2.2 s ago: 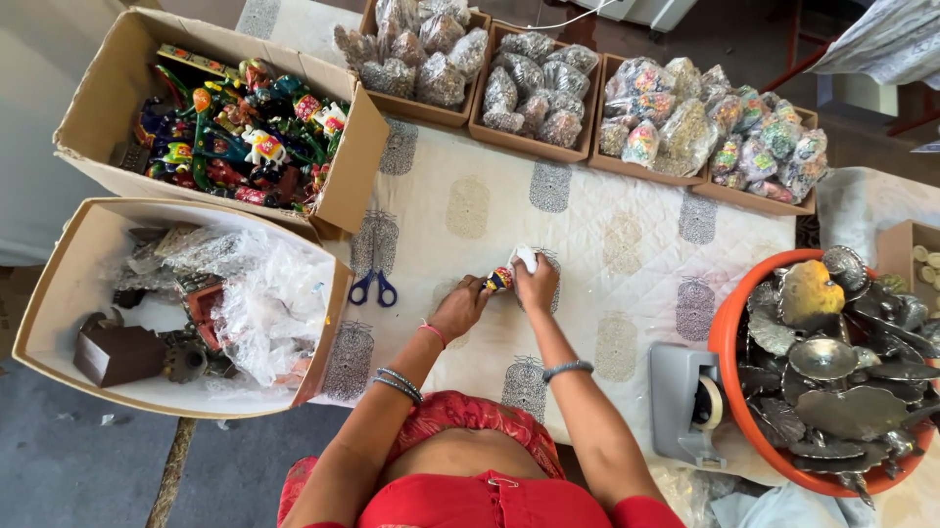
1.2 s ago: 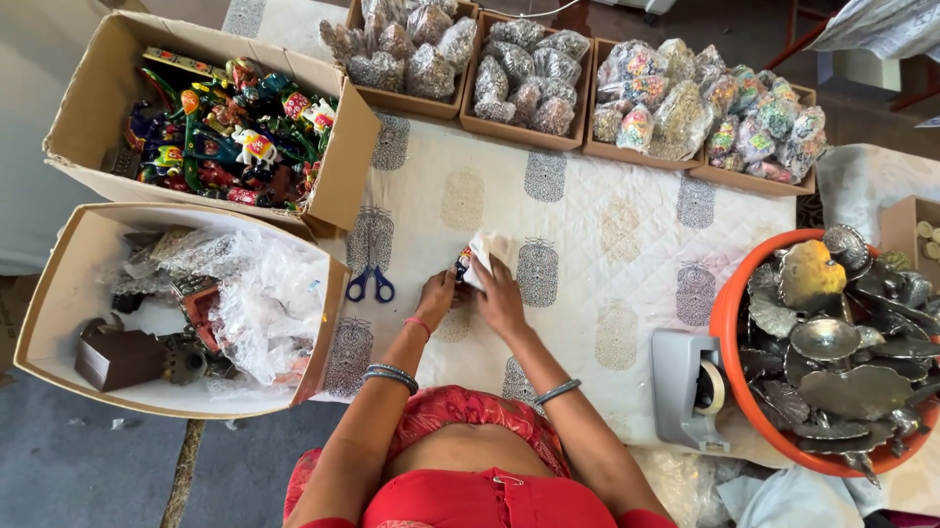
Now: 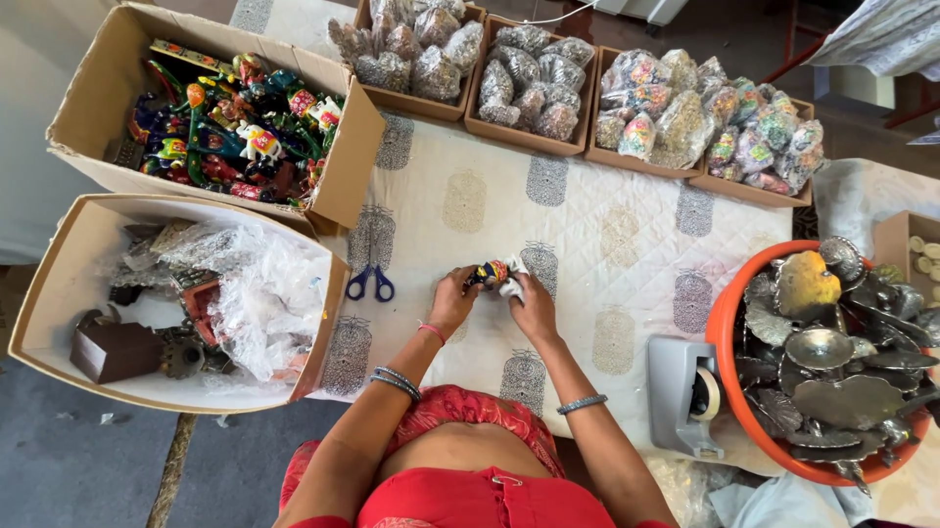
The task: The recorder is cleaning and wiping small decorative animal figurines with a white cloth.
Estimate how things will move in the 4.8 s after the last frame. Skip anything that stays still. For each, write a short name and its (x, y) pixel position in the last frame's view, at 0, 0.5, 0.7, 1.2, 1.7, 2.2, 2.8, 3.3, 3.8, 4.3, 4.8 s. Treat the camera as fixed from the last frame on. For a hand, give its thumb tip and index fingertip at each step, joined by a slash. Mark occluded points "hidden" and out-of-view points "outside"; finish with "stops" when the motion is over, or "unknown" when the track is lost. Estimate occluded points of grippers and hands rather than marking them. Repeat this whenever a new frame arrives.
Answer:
dark blue painted elephant figurine: (491, 274) (483, 283) (492, 279) (481, 281) (490, 282) (496, 290) (493, 276) (491, 280) (482, 276) (486, 274) (470, 270)
white wiping cloth: (513, 280) (501, 264) (505, 255) (506, 282) (507, 264) (518, 279) (507, 265) (512, 267) (515, 266) (499, 267) (492, 282)
left hand: (481, 287)/(476, 269) (481, 289)/(488, 274) (478, 291)/(489, 270) (479, 289)/(487, 270) (482, 292)/(479, 262) (493, 291)/(471, 259) (497, 296)/(475, 253) (504, 291)/(495, 284) (484, 290)/(473, 260) (482, 289)/(479, 260) (473, 276)/(463, 254)
right hand: (515, 294)/(514, 274) (496, 281)/(501, 260) (501, 259)/(512, 246) (501, 317)/(500, 295) (503, 265)/(507, 256) (517, 274)/(519, 274) (499, 262)/(502, 259) (513, 270)/(519, 266) (516, 286)/(521, 267) (509, 281)/(496, 266) (494, 309)/(489, 278)

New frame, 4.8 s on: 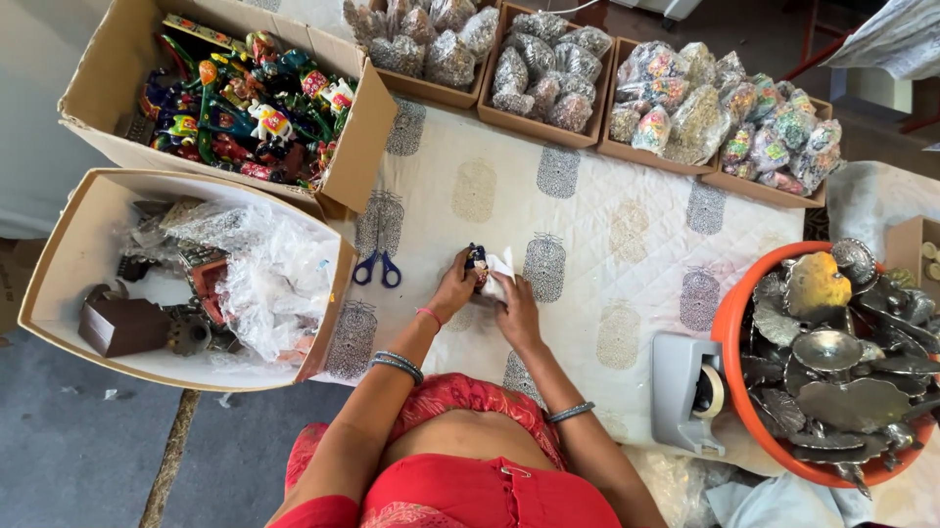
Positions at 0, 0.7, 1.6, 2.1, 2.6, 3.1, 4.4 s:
dark blue painted elephant figurine: (476, 263) (486, 276) (485, 273) (471, 282) (486, 270) (472, 259) (475, 266)
white wiping cloth: (498, 274) (514, 256) (526, 261) (476, 259) (524, 256) (491, 260) (506, 294)
left hand: (479, 269)/(469, 247) (473, 289)/(492, 260) (484, 290)/(467, 243) (482, 292)/(463, 241) (483, 285)/(475, 252) (472, 273)/(467, 257) (485, 278)/(464, 257)
right hand: (499, 301)/(495, 270) (511, 269)/(519, 251) (517, 285)/(511, 268) (484, 269)/(480, 257) (522, 257)/(520, 258) (481, 284)/(491, 249) (501, 305)/(502, 280)

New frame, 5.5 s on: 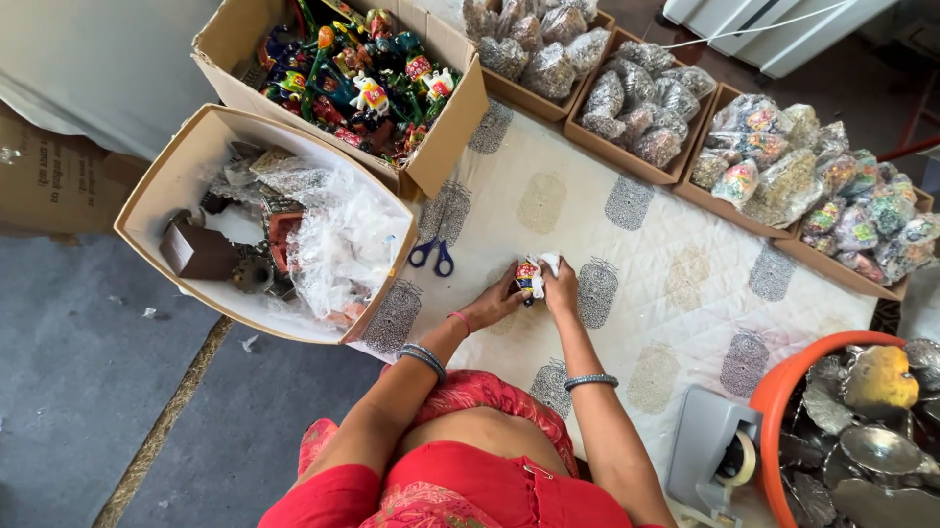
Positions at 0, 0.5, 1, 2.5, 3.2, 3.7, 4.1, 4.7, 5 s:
dark blue painted elephant figurine: (527, 280) (518, 273) (500, 272) (521, 276) hidden hidden (511, 279) (517, 292) (510, 285)
white wiping cloth: (546, 270) (544, 295) (514, 285) (547, 273) (522, 264) (517, 263) (538, 267) (550, 299) (537, 292)
left hand: (528, 294)/(516, 260) (512, 276)/(510, 260) (495, 266)/(503, 263) (523, 288)/(525, 259) (509, 288)/(510, 270) (505, 292)/(509, 275) (521, 285)/(514, 270) (511, 276)/(509, 280) (516, 288)/(509, 278)
right hand: (542, 261)/(545, 258) (541, 313)/(546, 289) (511, 321)/(509, 287) (542, 284)/(553, 263) (521, 281)/(531, 260) (514, 266)/(519, 252) (537, 260)/(548, 255) (541, 310)/(553, 291) (531, 313)/(536, 288)

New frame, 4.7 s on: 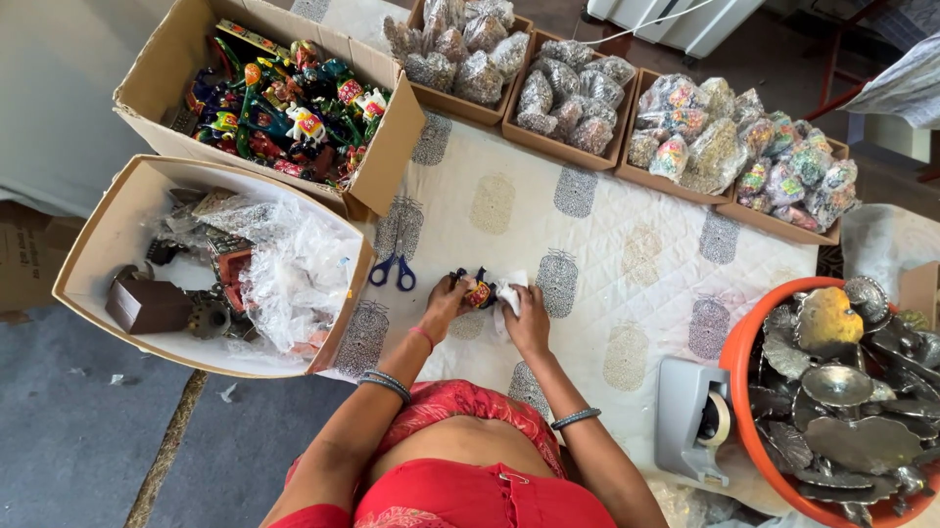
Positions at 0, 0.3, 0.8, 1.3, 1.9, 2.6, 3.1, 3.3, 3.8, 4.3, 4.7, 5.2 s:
white wiping cloth: (510, 292) (495, 288) (501, 295) (515, 296) (500, 293) (479, 275) (468, 259) (467, 268) (507, 267) (485, 266) (497, 277) (506, 288)
left hand: (468, 277)/(468, 281) (475, 288)/(468, 279) (482, 296)/(471, 272) (486, 293)/(475, 258) (481, 306)/(474, 268) (480, 302)/(473, 279) (479, 304)/(467, 278) (474, 305)/(470, 300) (476, 303)/(467, 279) stops
right hand: (503, 304)/(511, 284) (494, 310)/(494, 284) (503, 305)/(503, 282) (515, 308)/(511, 285) (497, 305)/(498, 277) (491, 296)/(486, 266) (478, 264)/(477, 257) (478, 295)/(469, 266) (504, 282)/(509, 262) (482, 261)/(487, 255) (505, 264)/(496, 270) (501, 296)/(508, 281)

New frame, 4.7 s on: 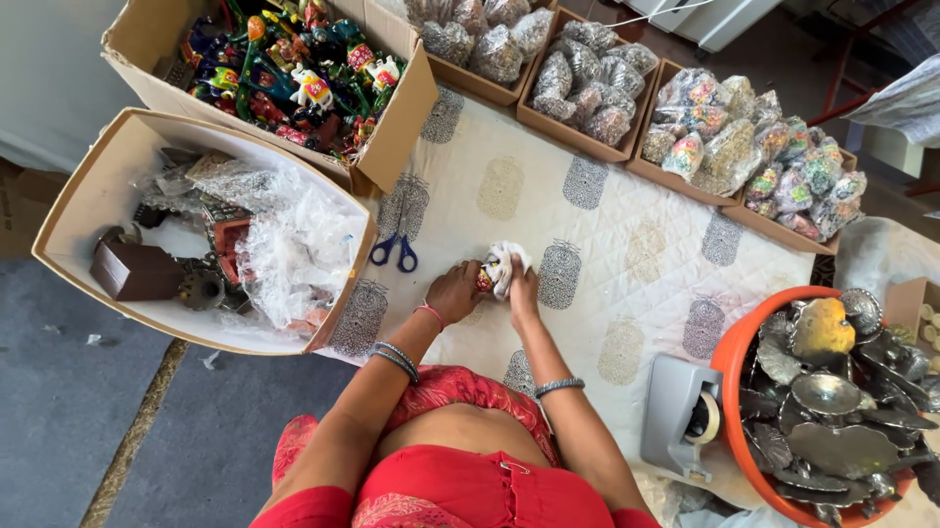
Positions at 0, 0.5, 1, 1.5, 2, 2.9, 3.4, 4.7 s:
white wiping cloth: (505, 265) (516, 279) (510, 273) (499, 255) (510, 285) (506, 281) (483, 269) (492, 265)
right hand: (514, 253)/(504, 258) (510, 287)/(518, 272) (505, 292)/(505, 265) (500, 262)/(505, 244) (507, 282)/(508, 278) (511, 301)/(506, 285) (482, 294)/(486, 267) (496, 284)/(490, 264)

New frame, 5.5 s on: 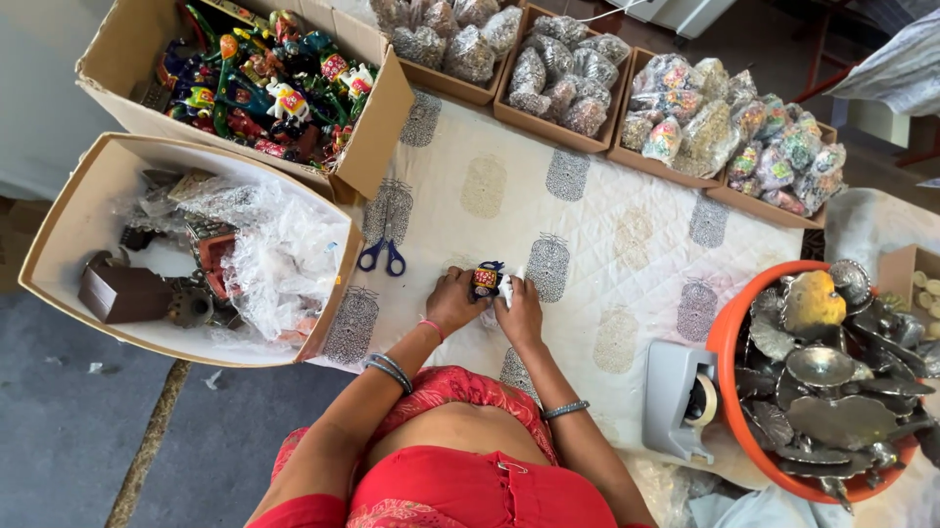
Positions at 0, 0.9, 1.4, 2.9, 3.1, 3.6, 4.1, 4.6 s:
dark blue painted elephant figurine: (486, 279) (488, 268) (492, 268) (499, 253) (499, 258) (489, 257) (487, 258) (494, 258)
white wiping cloth: (507, 289) (507, 272) (518, 276) (517, 262) (518, 264) (510, 261) (499, 237) (518, 253)
left hand: (486, 302)/(474, 273) (476, 280)/(482, 258) (478, 282)/(479, 263) (494, 261)/(492, 253) (493, 264)/(492, 253) (490, 265)/(493, 249) stops
right hand: (499, 296)/(510, 276) (502, 284)/(510, 261) (517, 284)/(524, 262) (513, 290)/(513, 255) (514, 292)/(514, 257) (510, 281)/(514, 253) (498, 248)/(501, 234) (521, 239)/(519, 238)

